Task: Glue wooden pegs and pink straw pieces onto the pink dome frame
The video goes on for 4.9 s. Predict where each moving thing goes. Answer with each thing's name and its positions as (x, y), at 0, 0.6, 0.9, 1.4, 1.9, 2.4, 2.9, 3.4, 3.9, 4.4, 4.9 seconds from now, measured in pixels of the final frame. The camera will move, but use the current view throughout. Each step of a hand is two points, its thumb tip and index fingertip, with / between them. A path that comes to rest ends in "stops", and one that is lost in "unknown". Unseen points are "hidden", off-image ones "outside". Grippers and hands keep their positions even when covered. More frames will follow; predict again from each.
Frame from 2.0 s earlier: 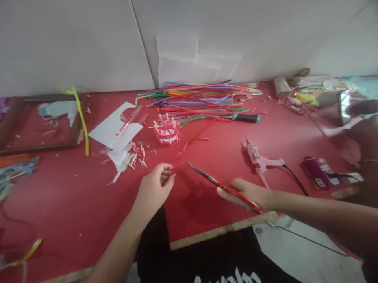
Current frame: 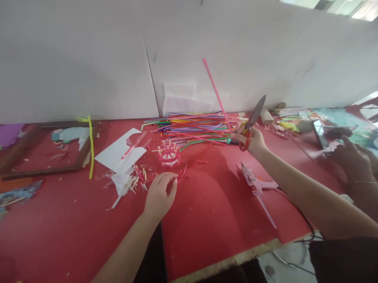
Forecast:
scissors with red and yellow handles: (249, 127) (219, 187) (215, 189) (215, 173) (228, 204) (226, 203) (218, 200) (216, 200) (218, 198) (209, 178) (206, 176)
long pink straw: (216, 93) (183, 249) (171, 246) (185, 238) (163, 228) (163, 228) (164, 228) (163, 231) (163, 228) (157, 209) (157, 209)
left hand: (175, 180)/(178, 178) (209, 201)/(208, 207) (207, 200)/(205, 207) (202, 210)/(201, 210) (176, 195)/(176, 196) (176, 198)/(177, 199) (176, 198)/(178, 195) (176, 198)/(179, 192) (174, 196)/(175, 189) (163, 186)/(162, 184) (162, 186)/(163, 183)
right hand: (230, 133)/(238, 135) (230, 190)/(226, 189) (226, 192)/(222, 190) (208, 186)/(215, 180) (225, 215)/(241, 221) (219, 212)/(239, 215) (213, 211)/(235, 213) (213, 213)/(234, 213) (214, 211)/(233, 211) (201, 187)/(223, 191) (201, 186)/(222, 190)

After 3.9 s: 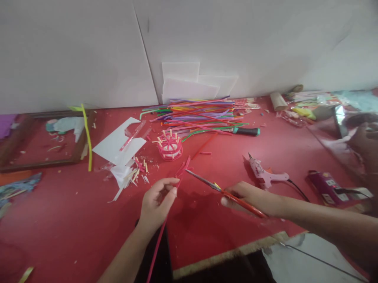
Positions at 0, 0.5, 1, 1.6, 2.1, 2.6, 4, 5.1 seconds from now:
scissors with red and yellow handles: (223, 192) (214, 172) (211, 169) (211, 169) (212, 169) (223, 195) (225, 198) hidden
long pink straw: (165, 222) (158, 203) (157, 203) (158, 204) (159, 202) (176, 222) (162, 221) (160, 224)
left hand: (175, 189)/(177, 182) (163, 180)/(163, 177) (163, 180)/(163, 176) (165, 180)/(165, 175) (166, 180)/(165, 174) (185, 186)/(184, 191) (182, 189)/(181, 186) (179, 188)/(178, 185)
right hand: (219, 205)/(239, 205) (205, 182)/(229, 186) (205, 179)/(228, 183) (204, 179)/(226, 184) (204, 180)/(227, 185) (219, 210)/(241, 206) (220, 191)/(241, 217) unknown

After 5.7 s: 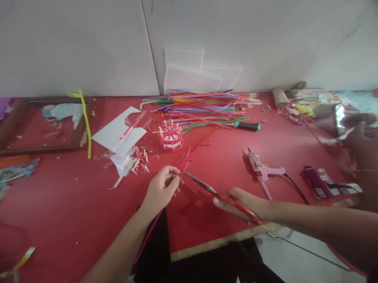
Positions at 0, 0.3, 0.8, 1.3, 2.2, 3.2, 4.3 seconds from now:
scissors with red and yellow handles: (220, 196) (219, 195) (219, 195) (224, 188) (224, 181) (228, 180) (220, 195)
long pink straw: (159, 214) (159, 214) (159, 215) (165, 204) (163, 207) (158, 208) (163, 204)
left hand: (179, 178)/(178, 176) (180, 177)/(178, 175) (180, 178)/(179, 176) (182, 180)/(180, 176) (178, 178)/(177, 173) (171, 172)/(169, 169) (179, 175)/(177, 171)
right hand: (210, 206)/(234, 212) (208, 204)/(234, 211) (210, 207)/(234, 212) (215, 194)/(238, 202) (213, 185)/(234, 198) (217, 187)/(239, 194) (213, 208)/(237, 206)

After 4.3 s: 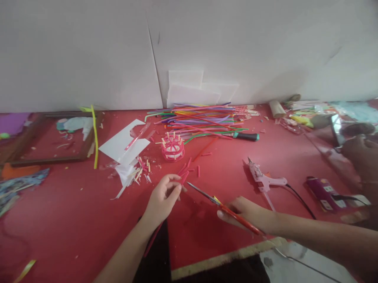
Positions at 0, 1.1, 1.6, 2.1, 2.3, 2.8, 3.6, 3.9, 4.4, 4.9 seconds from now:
scissors with red and yellow handles: (222, 206) (222, 205) (222, 208) (223, 210) (223, 210) (226, 207) (221, 182) (237, 136) (236, 140) (236, 140)
long pink straw: (165, 215) (179, 214) (171, 214) (170, 216) (169, 216) (174, 209) (173, 191) (181, 199) (199, 184) (208, 125)
left hand: (181, 185)/(179, 181) (185, 189)/(185, 192) (184, 188)/(184, 191) (185, 189)/(185, 192) (185, 189)/(185, 193) (186, 190)/(184, 193) (176, 179)/(170, 174) (187, 187)/(181, 180) (190, 177)/(184, 175) (185, 157)/(154, 142)
right hand: (214, 219)/(239, 218) (216, 220)/(240, 218) (216, 222)/(240, 220) (216, 223)/(241, 220) (217, 226)/(241, 222) (218, 208)/(247, 232) (223, 192)/(233, 191) (240, 140)/(246, 141) (223, 152)/(219, 149) (205, 130)/(206, 125)

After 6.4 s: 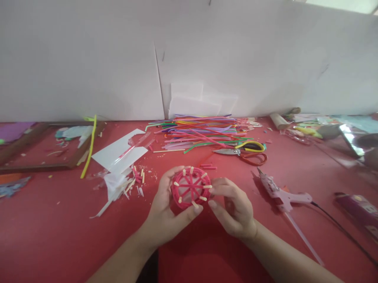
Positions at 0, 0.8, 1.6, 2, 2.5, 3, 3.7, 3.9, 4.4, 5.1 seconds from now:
pink dome frame with wooden pegs: (191, 189) (191, 192) (192, 190) (196, 194) (181, 184) (172, 183) (175, 186) (175, 186) (178, 189) (178, 188)
pink hot glue gun: (281, 194) (281, 194) (281, 194) (281, 194) (281, 194) (276, 193) (281, 146) (249, 162) (257, 202) (252, 196)
left hand: (197, 206)/(182, 171) (199, 206)/(186, 174) (198, 204)/(186, 173) (201, 211)/(191, 176) (194, 203)/(175, 169) (187, 190)/(181, 171) (191, 196)/(165, 172) (191, 196)/(165, 172) (190, 201)/(167, 170) (188, 196)/(171, 169)
right hand: (211, 202)/(209, 195) (205, 204)/(200, 203) (204, 199)/(200, 198) (223, 186)/(222, 193) (207, 196)/(200, 176) (297, 199)/(282, 189) (258, 168)/(261, 177) (246, 180)/(238, 178) (243, 212)/(237, 203) (241, 204)/(243, 207)

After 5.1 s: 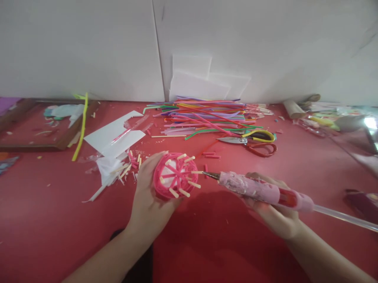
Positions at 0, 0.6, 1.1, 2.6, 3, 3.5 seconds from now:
pink hot glue gun: (259, 189) (259, 191) (259, 190) (261, 191) (256, 200) (256, 199)
right hand: (245, 197)/(247, 200) (249, 198)/(259, 208) (250, 198)/(259, 207) (249, 199)/(256, 207) (246, 204)/(245, 205) (248, 204)/(253, 209)

